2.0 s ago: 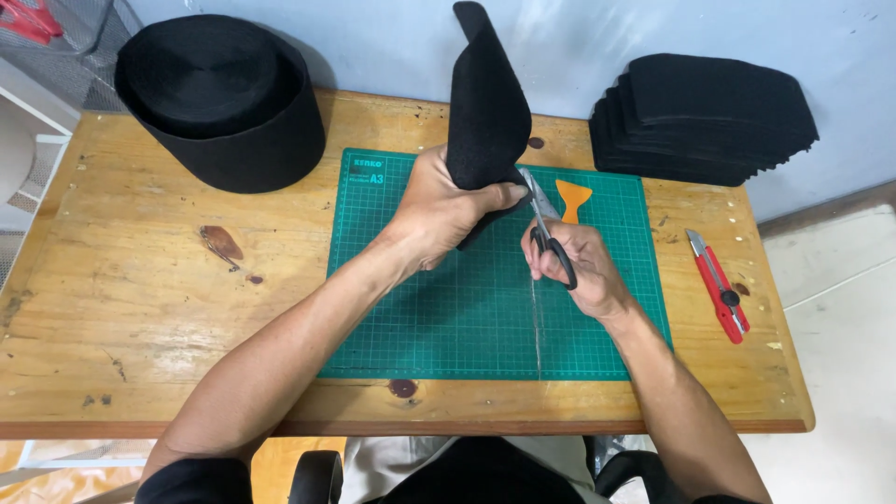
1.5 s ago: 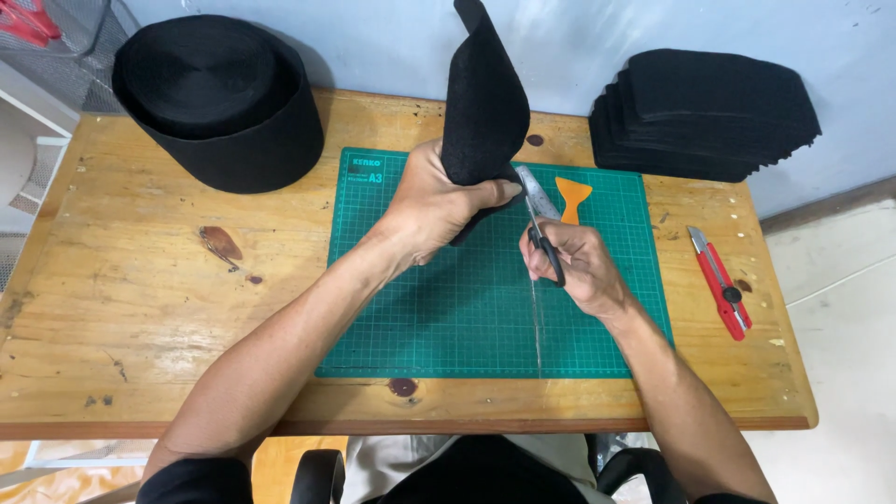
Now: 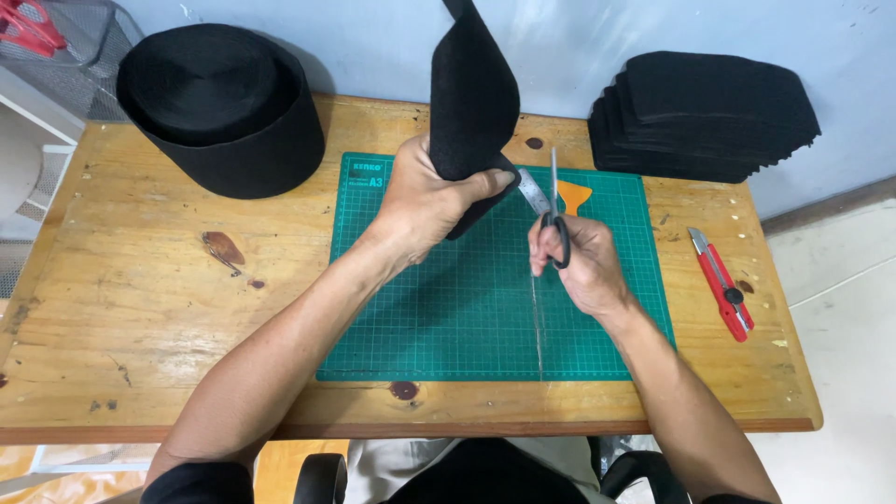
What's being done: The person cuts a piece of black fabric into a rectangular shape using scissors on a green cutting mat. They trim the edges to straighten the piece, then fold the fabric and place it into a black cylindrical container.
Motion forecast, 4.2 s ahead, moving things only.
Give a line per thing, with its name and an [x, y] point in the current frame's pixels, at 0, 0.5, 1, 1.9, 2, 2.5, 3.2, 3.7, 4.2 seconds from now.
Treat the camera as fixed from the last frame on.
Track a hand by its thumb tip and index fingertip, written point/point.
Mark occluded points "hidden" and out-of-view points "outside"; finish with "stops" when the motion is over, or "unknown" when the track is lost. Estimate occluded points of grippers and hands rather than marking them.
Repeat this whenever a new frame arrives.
black rectangular fabric piece: [473, 109] [445, 115] [511, 166] [460, 176] [479, 180] [516, 156] [484, 100] [456, 126] [436, 222]
black-handled scissors: [554, 217] [652, 170] [611, 188] [574, 200] [591, 199] [654, 167] [701, 169] [657, 209] hidden
left hand: [514, 177]/[500, 157] [495, 156]/[475, 147] [546, 221]/[527, 195] [500, 180]/[474, 168] [466, 156]/[441, 143] [437, 121]/[433, 116] [398, 91]/[388, 95] [379, 95]/[363, 93] [381, 179]/[391, 170]
right hand: [542, 225]/[539, 255] [686, 191]/[587, 176] [565, 218]/[606, 184] [539, 224]/[580, 198] [559, 217]/[600, 190] [609, 183]/[646, 171] [672, 179]/[693, 212] [644, 236]/[667, 233] [627, 202]/[618, 198]

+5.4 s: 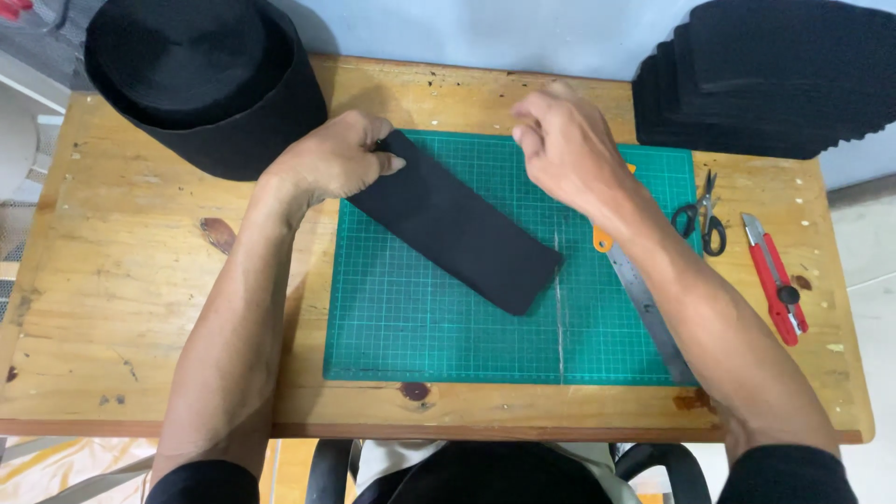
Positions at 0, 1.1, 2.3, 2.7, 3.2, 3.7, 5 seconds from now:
black rectangular fabric piece: [451, 224] [544, 122] [562, 143] [559, 145] [536, 154] [490, 173] [483, 189]
left hand: [396, 164]/[396, 173] [440, 69]/[448, 74] [456, 101]/[448, 57] [444, 99]/[443, 92] [430, 66]/[424, 64] [460, 74]/[436, 64] [493, 112]/[445, 111]
right hand: [525, 124]/[516, 116] [677, 158]/[676, 149] [668, 154]/[689, 147] [672, 152]/[691, 145] [621, 194]/[641, 177] [550, 275]/[562, 261] [705, 252]/[725, 257]

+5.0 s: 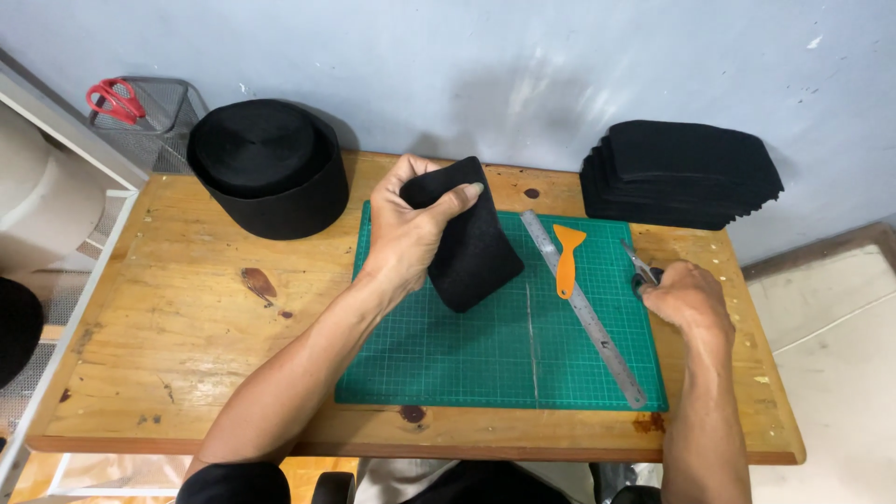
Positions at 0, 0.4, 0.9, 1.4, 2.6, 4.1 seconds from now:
black rectangular fabric piece: [469, 235] [474, 243] [478, 266] [492, 273] [494, 280] [454, 239]
black-handled scissors: [643, 270] [649, 215] [531, 249] [522, 243] [526, 245] hidden
left hand: [475, 187]/[445, 186] [483, 193]/[456, 191] [497, 211]/[472, 202] [505, 223]/[482, 215] [513, 233]/[492, 223] [433, 194]/[413, 182]
right hand: [641, 295]/[659, 300] [618, 239]/[650, 238] [517, 269]/[523, 275] [514, 275]/[527, 288] [519, 269]/[533, 287] [644, 288]/[661, 298]

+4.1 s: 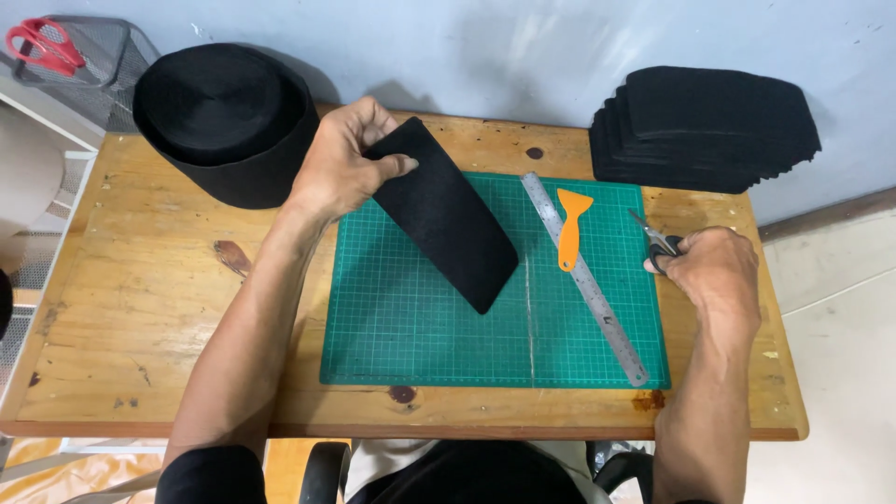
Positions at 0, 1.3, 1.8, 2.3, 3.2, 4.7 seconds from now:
black rectangular fabric piece: [441, 214] [491, 204] [471, 204] [481, 208] [473, 207] [447, 157]
black-handled scissors: hidden [545, 211] [554, 228] [531, 225] [550, 234] [554, 229]
left hand: [416, 161]/[392, 148] [518, 218]/[501, 189] [497, 180]/[477, 164] [507, 193]/[487, 181] [498, 182]/[477, 174] [477, 160]/[447, 132]
right hand: [651, 262]/[670, 273] [518, 230]/[555, 213] [539, 246]/[538, 255] [522, 255]/[534, 268] [520, 262]/[536, 242] [535, 247]/[534, 253]

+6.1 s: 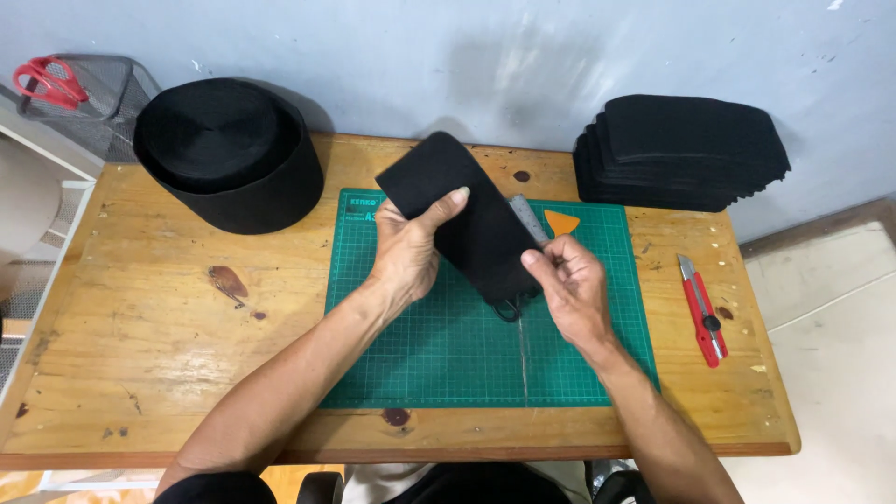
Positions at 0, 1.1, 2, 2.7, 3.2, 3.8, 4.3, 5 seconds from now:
black rectangular fabric piece: [465, 220] [698, 134] [682, 128] stops
roll of black fabric: [228, 155] [228, 155] [228, 155] [228, 155] [229, 160] [229, 166] [222, 180] [221, 175]
left hand: [469, 192]/[447, 175] [640, 109]/[618, 113] [533, 126]/[510, 124] [253, 207]/[234, 202] [283, 194]/[273, 205] [264, 218]/[215, 189] [132, 198]/[173, 188] [212, 234]/[215, 236]
right hand: [532, 255]/[538, 262] [794, 126]/[815, 125] unknown

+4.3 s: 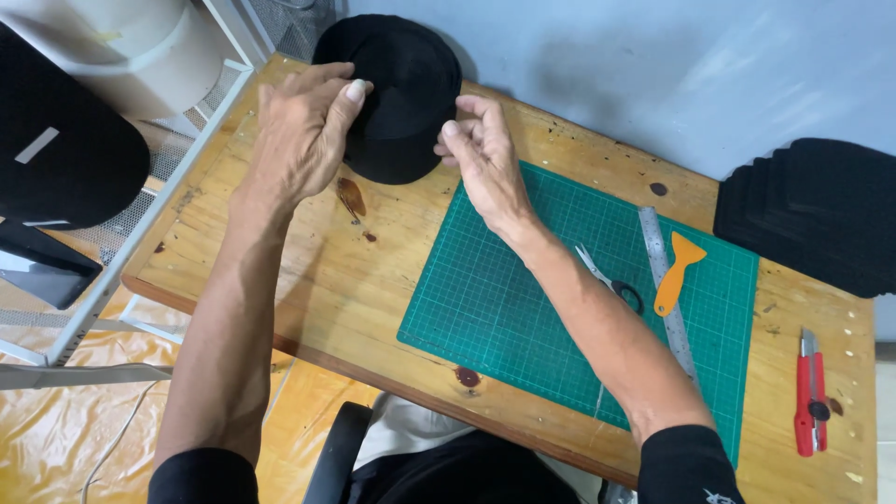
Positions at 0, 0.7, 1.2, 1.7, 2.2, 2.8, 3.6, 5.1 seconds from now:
roll of black fabric: [392, 98] [391, 93] [395, 93] [407, 88] [393, 73] [396, 74] [414, 125] [393, 84]
small black tape strip: hidden hidden hidden [425, 187] [585, 339] outside stops
left hand: [352, 87]/[369, 90] [382, 147]/[389, 149] [400, 144]/[393, 152] [427, 155]/[417, 158] [423, 161]/[414, 148] [397, 133]/[372, 136] [497, 262]/[487, 267] [388, 157]/[344, 143]
right hand: [448, 125]/[458, 99] [407, 180]/[412, 158] [416, 190]/[420, 198] [437, 219]/[435, 233] [599, 352]/[592, 352] outside [505, 335]/[522, 303] [671, 378]/[684, 373]

